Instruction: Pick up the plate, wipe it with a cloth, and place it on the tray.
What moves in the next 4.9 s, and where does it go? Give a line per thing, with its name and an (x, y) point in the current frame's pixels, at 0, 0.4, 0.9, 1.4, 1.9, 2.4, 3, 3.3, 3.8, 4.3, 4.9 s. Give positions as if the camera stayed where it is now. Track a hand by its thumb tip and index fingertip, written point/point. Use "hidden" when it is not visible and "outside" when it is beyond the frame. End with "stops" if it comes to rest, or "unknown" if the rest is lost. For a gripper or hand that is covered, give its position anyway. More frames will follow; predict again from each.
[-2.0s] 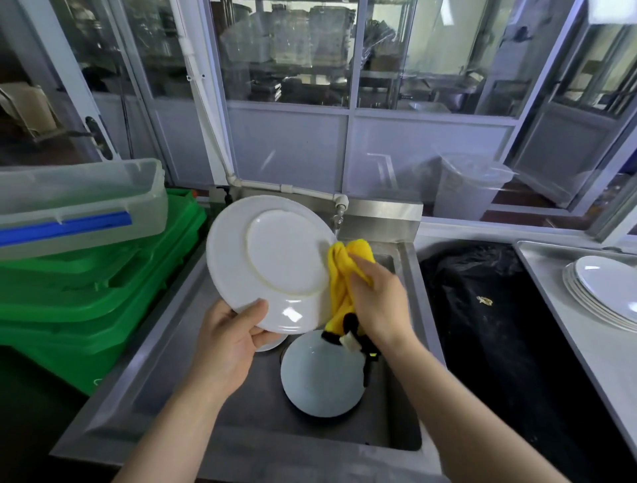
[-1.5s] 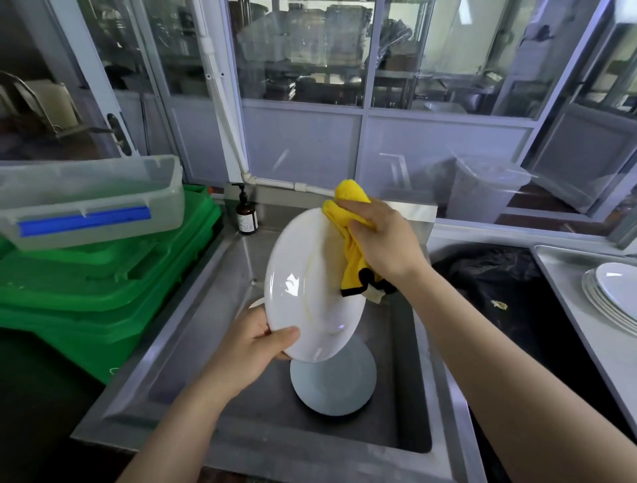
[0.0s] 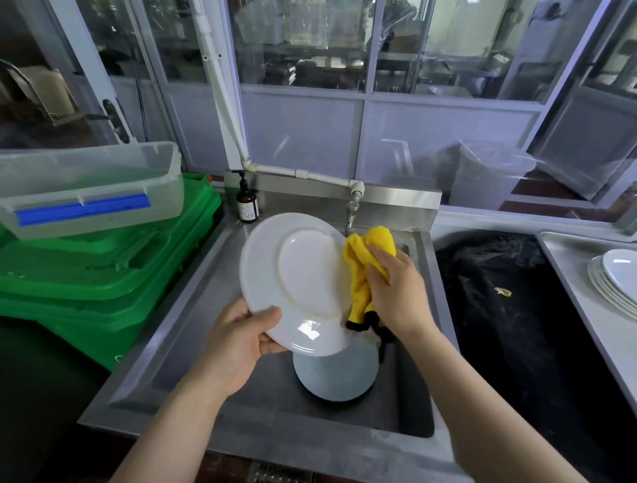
white plate: (301, 284) (316, 276) (301, 292) (237, 218) (216, 217) (212, 223) (256, 231) (273, 244) (252, 241) (225, 227) (248, 266)
yellow cloth with black trim: (366, 271) (378, 341) (390, 319) (321, 243) (265, 240) (243, 242) (266, 270) (284, 298) (294, 310) (246, 256) (279, 209)
left hand: (280, 314)/(289, 292) (272, 305)/(285, 281) (245, 260)/(271, 267) (206, 224)/(222, 212) (199, 226)/(213, 217) (205, 235)/(217, 226) (250, 277)/(264, 223) (257, 290)/(272, 235) (202, 261)/(224, 244) (202, 269)/(215, 236) (214, 297)/(236, 272)
right hand: (368, 263)/(352, 251) (374, 267)/(358, 269) (358, 261)/(346, 258) (315, 240)/(310, 226) (269, 260)/(255, 235) (240, 264)/(229, 243) (280, 204)/(271, 221) (299, 256)/(296, 248) (297, 259)/(300, 246) (253, 286)/(228, 268) (283, 231)/(263, 204)

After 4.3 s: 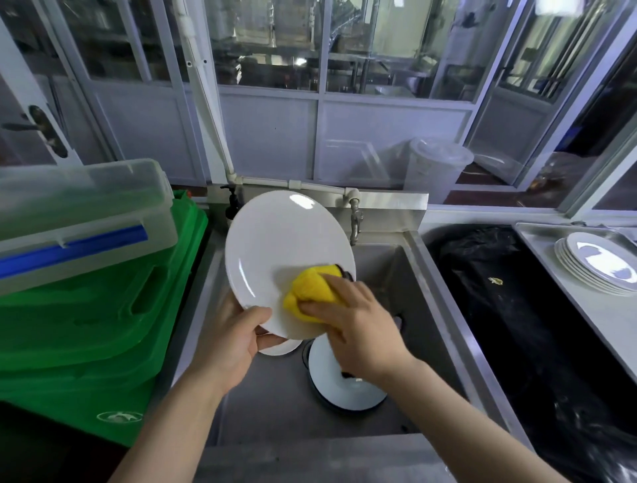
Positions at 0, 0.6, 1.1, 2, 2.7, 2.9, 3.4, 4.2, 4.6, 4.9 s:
white plate: (289, 263) (318, 301) (317, 289) (333, 323) (374, 342) (403, 338) (583, 298) (631, 261) (620, 261) (619, 261)
yellow cloth with black trim: (317, 292) (339, 237) (363, 263) (454, 380) (486, 445) stops
left hand: (272, 313)/(278, 274) (292, 341)/(304, 309) (292, 333)/(298, 304) (308, 329)/(310, 316) (343, 336)/(352, 330) (376, 328)/(383, 327) (544, 279)/(536, 283) (525, 257)/(531, 262) (516, 257)/(523, 259) (511, 261)/(514, 262)
right hand: (331, 323)/(298, 307) (344, 258)/(319, 232) (368, 285)/(343, 255) (474, 428)/(439, 377) (426, 376)/(420, 358) (454, 375)/(450, 353) (626, 342)/(630, 326) outside outside outside

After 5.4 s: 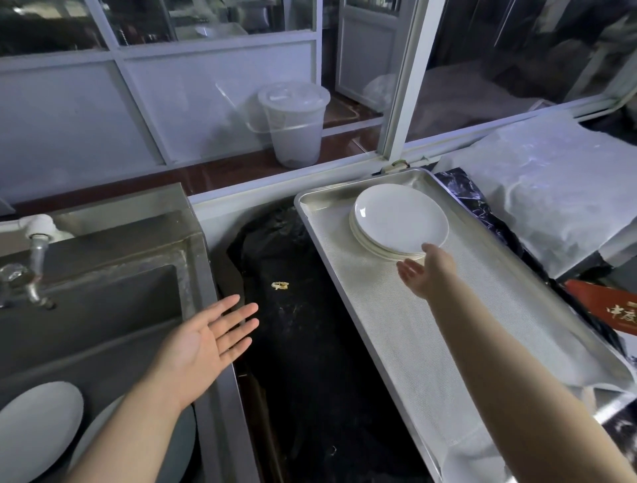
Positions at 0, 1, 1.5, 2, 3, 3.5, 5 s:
white plate: (36, 432) (36, 432) (36, 432) (36, 432) (36, 422) outside outside
left hand: (222, 304)/(240, 296) outside outside outside outside outside outside
right hand: (416, 245)/(416, 253) outside outside outside (24, 457)/(33, 453) (5, 479)/(6, 476) outside

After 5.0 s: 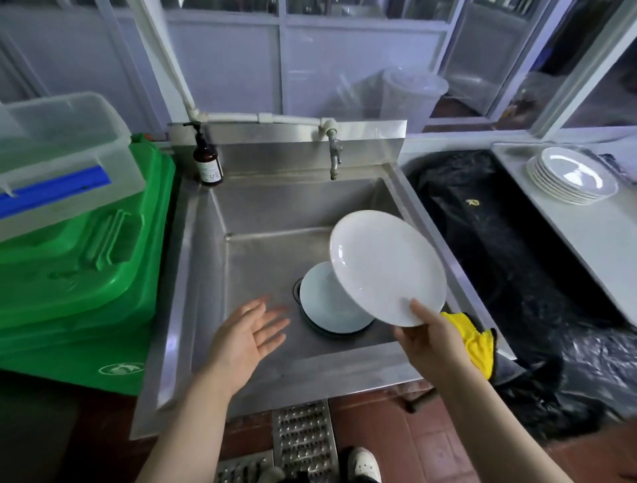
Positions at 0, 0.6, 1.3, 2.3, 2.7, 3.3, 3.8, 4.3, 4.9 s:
white plate: (387, 268) (384, 305) (363, 304) (369, 224) (277, 169) (307, 181) (331, 197) (333, 200) (336, 215)
yellow cloth with black trim: (472, 344) (472, 344) (465, 331) (454, 178) (364, 249) (390, 180) (402, 179) (358, 232) (382, 199)
left hand: (264, 304)/(272, 296) (351, 335)/(359, 318) (359, 340)/(354, 329) (363, 271)/(364, 240) (283, 231)/(264, 200) (319, 236)/(293, 200) (320, 236)/(333, 208) (302, 217)/(323, 206) (318, 246)/(333, 241)
right hand: (406, 301)/(403, 297) (426, 312)/(421, 322) (477, 333)/(460, 303) (448, 191)/(430, 173) (361, 260)/(335, 242) (387, 202)/(375, 174) (390, 185)/(375, 150) (340, 253)/(319, 198) (384, 190)/(378, 143)

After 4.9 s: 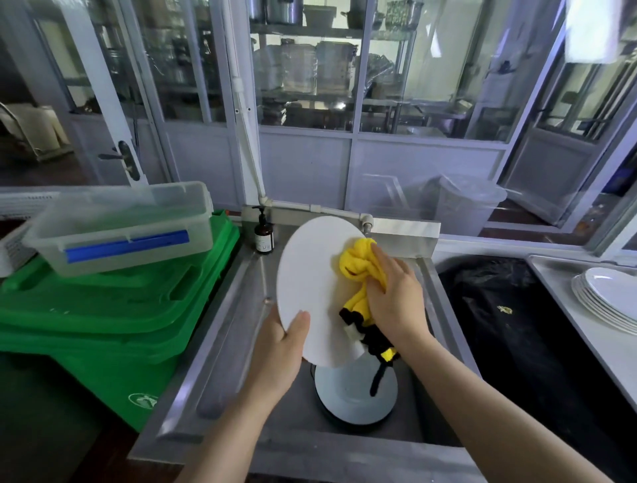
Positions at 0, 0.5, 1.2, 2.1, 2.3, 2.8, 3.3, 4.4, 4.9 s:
white plate: (326, 291) (330, 306) (312, 301) (257, 292) (263, 288) (286, 278) (287, 287) (244, 251) (246, 250)
yellow cloth with black trim: (362, 284) (305, 278) (329, 266) (288, 324) (322, 295) (330, 284) (342, 316) (313, 304) (310, 307)
left hand: (304, 311)/(315, 309) (303, 339)/(298, 357) (298, 311)/(302, 307) (246, 321)/(255, 296) (253, 325)/(249, 296) (262, 318)/(259, 311) (235, 316)/(230, 272) (242, 274)/(240, 256) (258, 278)/(257, 260)
right hand: (373, 279)/(372, 242) (310, 273)/(307, 228) (336, 260)/(332, 220) (310, 329)/(271, 323) (340, 296)/(309, 270) (345, 251)/(339, 246) (339, 267)/(334, 270) (301, 311)/(305, 268) (304, 310)/(300, 271)

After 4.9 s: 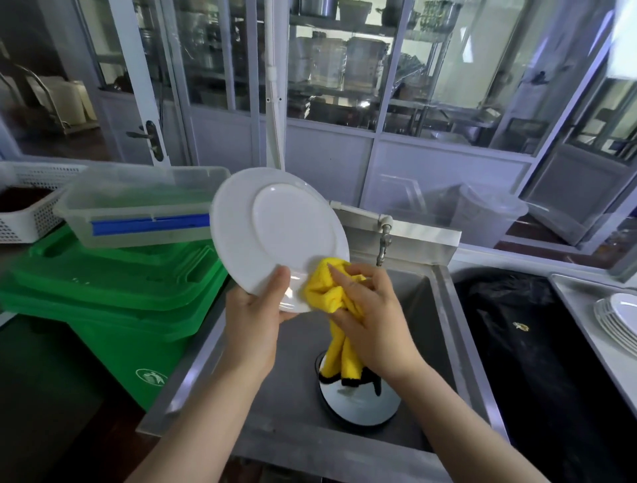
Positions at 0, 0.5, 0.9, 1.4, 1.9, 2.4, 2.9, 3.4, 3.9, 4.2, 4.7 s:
white plate: (279, 239) (332, 274) (325, 294) (316, 304) (301, 293) (314, 288) (321, 278) (333, 300) (335, 312) (339, 288) (337, 245)
yellow cloth with black trim: (334, 304) (396, 273) (348, 266) (324, 272) (329, 299) (367, 279) (401, 320) (408, 306) (419, 284) (422, 262) (356, 275)
left hand: (288, 268)/(288, 250) (324, 311)/(335, 302) (333, 320)/(324, 337) (315, 313)/(302, 327) (288, 307)/(296, 294) (306, 306)/(308, 300) (282, 290)/(292, 265) (275, 261)/(289, 258) (308, 270)/(311, 265) (295, 247)/(307, 251) (305, 226)/(310, 227)
right hand: (328, 305)/(328, 266) (391, 232)/(384, 235) (339, 254)/(334, 218) (318, 261)/(311, 223) (330, 312)/(321, 273) (364, 259)/(367, 234) (386, 260)/(377, 257) (374, 281)/(365, 264) (392, 260)/(386, 250) (433, 227)/(416, 229) (346, 282)/(347, 247)

